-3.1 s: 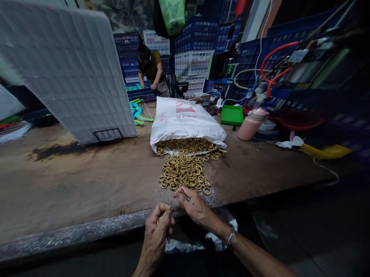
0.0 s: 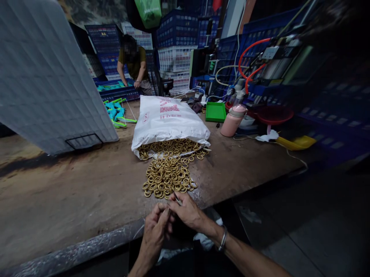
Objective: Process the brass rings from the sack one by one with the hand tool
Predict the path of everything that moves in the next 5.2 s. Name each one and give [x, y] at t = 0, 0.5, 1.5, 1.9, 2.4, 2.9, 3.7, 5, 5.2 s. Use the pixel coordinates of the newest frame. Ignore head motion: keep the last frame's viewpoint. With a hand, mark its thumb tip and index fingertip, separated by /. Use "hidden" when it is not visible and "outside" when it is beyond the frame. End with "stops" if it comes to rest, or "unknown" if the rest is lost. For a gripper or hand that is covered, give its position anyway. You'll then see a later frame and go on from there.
small trimming knife: [177, 200] [173, 210] [177, 205] [170, 206] [171, 211] [170, 208] [168, 216] [167, 189] [175, 187]
handful of brass rings: [168, 207] [167, 209] [155, 221] [150, 217] [163, 213] [163, 215] [160, 220] [150, 235] [155, 224]
left hand: [169, 207]/[170, 211] [167, 209]/[167, 211] [154, 221]/[157, 223] [150, 216]/[152, 213] [162, 213]/[164, 219] [161, 215]/[164, 218] [158, 217]/[159, 223] [152, 216]/[153, 217] [158, 208]/[158, 204]
right hand: [169, 202]/[171, 207] [180, 214]/[172, 211] [180, 209]/[178, 202] [177, 211]/[173, 201] [168, 212]/[167, 210] [163, 210]/[166, 215] [171, 220]/[165, 218] [169, 191]/[166, 192] [164, 189]/[164, 192]

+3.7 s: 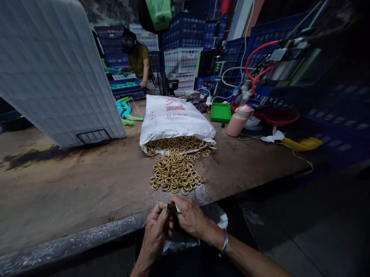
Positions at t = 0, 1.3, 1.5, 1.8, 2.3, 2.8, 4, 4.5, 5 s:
small trimming knife: [176, 208] [175, 182] [183, 180] [182, 185] [178, 190] [176, 193] [171, 202] [162, 193] [168, 186]
handful of brass rings: [169, 209] [159, 223] [165, 213] [167, 206] [166, 203] [167, 205] [167, 209] [153, 225] [153, 212]
left hand: [168, 207]/[167, 213] [161, 206]/[162, 207] [167, 199]/[166, 195] [168, 194]/[170, 195] [170, 200]/[172, 197] [170, 199]/[171, 202] [166, 203]/[166, 210] [153, 206]/[157, 208] [154, 197]/[156, 198]
right hand: [179, 211]/[173, 210] [177, 185]/[173, 185] [172, 181]/[172, 184] [169, 188]/[169, 191] [171, 190]/[173, 195] [170, 193]/[174, 201] [178, 204]/[170, 201] [169, 194]/[165, 191] [172, 191]/[166, 187]

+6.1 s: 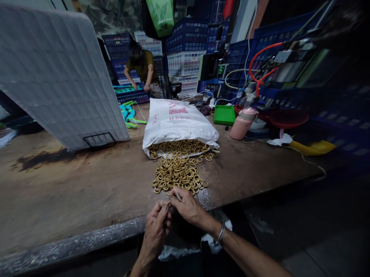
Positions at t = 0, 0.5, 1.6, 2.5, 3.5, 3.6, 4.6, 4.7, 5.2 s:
small trimming knife: [177, 195] [171, 205] [169, 189] [177, 192] [175, 196] [175, 195] [170, 206] [170, 206] [172, 195]
handful of brass rings: [168, 209] [164, 212] [154, 223] [162, 207] [165, 207] [165, 206] [165, 208] [165, 208] [159, 226]
left hand: [167, 205]/[168, 211] [164, 205]/[164, 209] [154, 205]/[158, 208] [166, 201]/[168, 203] [165, 202]/[167, 210] [166, 202]/[166, 210] [166, 203]/[165, 208] [165, 204]/[165, 209] [161, 212]/[163, 220]
right hand: [171, 196]/[172, 203] [177, 210]/[169, 208] [174, 191]/[171, 189] [168, 194]/[170, 199] [167, 198]/[168, 202] [167, 198]/[168, 201] [177, 210]/[170, 205] [177, 211]/[170, 205] [179, 199]/[174, 191]

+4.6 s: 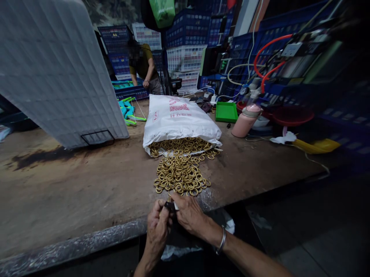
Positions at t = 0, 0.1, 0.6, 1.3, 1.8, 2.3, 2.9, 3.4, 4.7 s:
small trimming knife: [172, 206] [172, 206] [174, 195] [179, 188] [189, 186] [187, 188] [186, 186] [187, 187] [180, 198]
handful of brass rings: [168, 209] [168, 209] [163, 229] [164, 221] [177, 198] [174, 205] [173, 207] [176, 205] [176, 205]
left hand: [169, 204]/[168, 209] [168, 205]/[168, 210] [165, 214]/[166, 221] [166, 205]/[167, 205] [176, 190]/[176, 188] [177, 191]/[177, 195] [175, 191]/[176, 194] [178, 195]/[179, 199] [179, 198]/[179, 202]
right hand: [180, 211]/[173, 205] [180, 211]/[173, 205] [182, 199]/[177, 191] [187, 192]/[182, 185] [182, 184]/[179, 185] [179, 190]/[175, 188] [177, 187]/[179, 192] [178, 188]/[181, 194] [189, 202]/[181, 198]

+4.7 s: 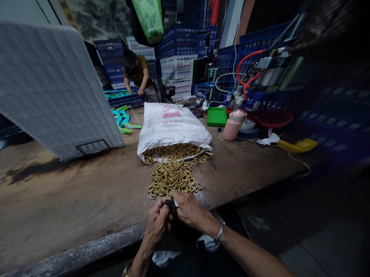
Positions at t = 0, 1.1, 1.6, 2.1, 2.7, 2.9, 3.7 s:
small trimming knife: [173, 203] [193, 177] [190, 182] [182, 191] [181, 190] [183, 191] [185, 188]
handful of brass rings: [168, 209] [164, 219] [172, 205] [170, 200] [173, 203] [172, 203] [178, 216]
left hand: [170, 202]/[171, 207] [165, 204]/[169, 202] [173, 195]/[172, 191] [172, 198]/[172, 196] [171, 197]/[174, 205] [170, 197]/[173, 204] [176, 212]/[178, 223]
right hand: [181, 206]/[173, 203] [195, 181]/[194, 180] [182, 184]/[182, 187] [173, 191]/[173, 194] [173, 188]/[176, 198] [176, 190]/[176, 198] [190, 193]/[184, 189]

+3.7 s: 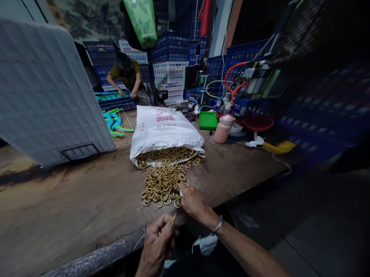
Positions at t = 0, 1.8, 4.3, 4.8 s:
small trimming knife: [180, 192] [195, 190] hidden hidden
left hand: [172, 218]/[173, 230] [182, 251]/[181, 248] unknown
right hand: [185, 197]/[179, 193] [195, 193]/[193, 193] unknown

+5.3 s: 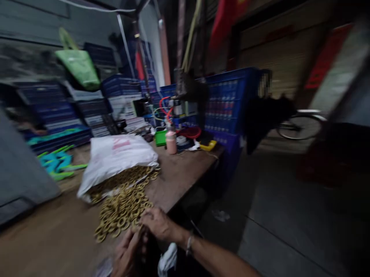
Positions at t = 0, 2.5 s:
left hand: [140, 231]/[141, 234] [130, 227]/[131, 231]
right hand: [141, 220]/[139, 226] [133, 217]/[132, 219]

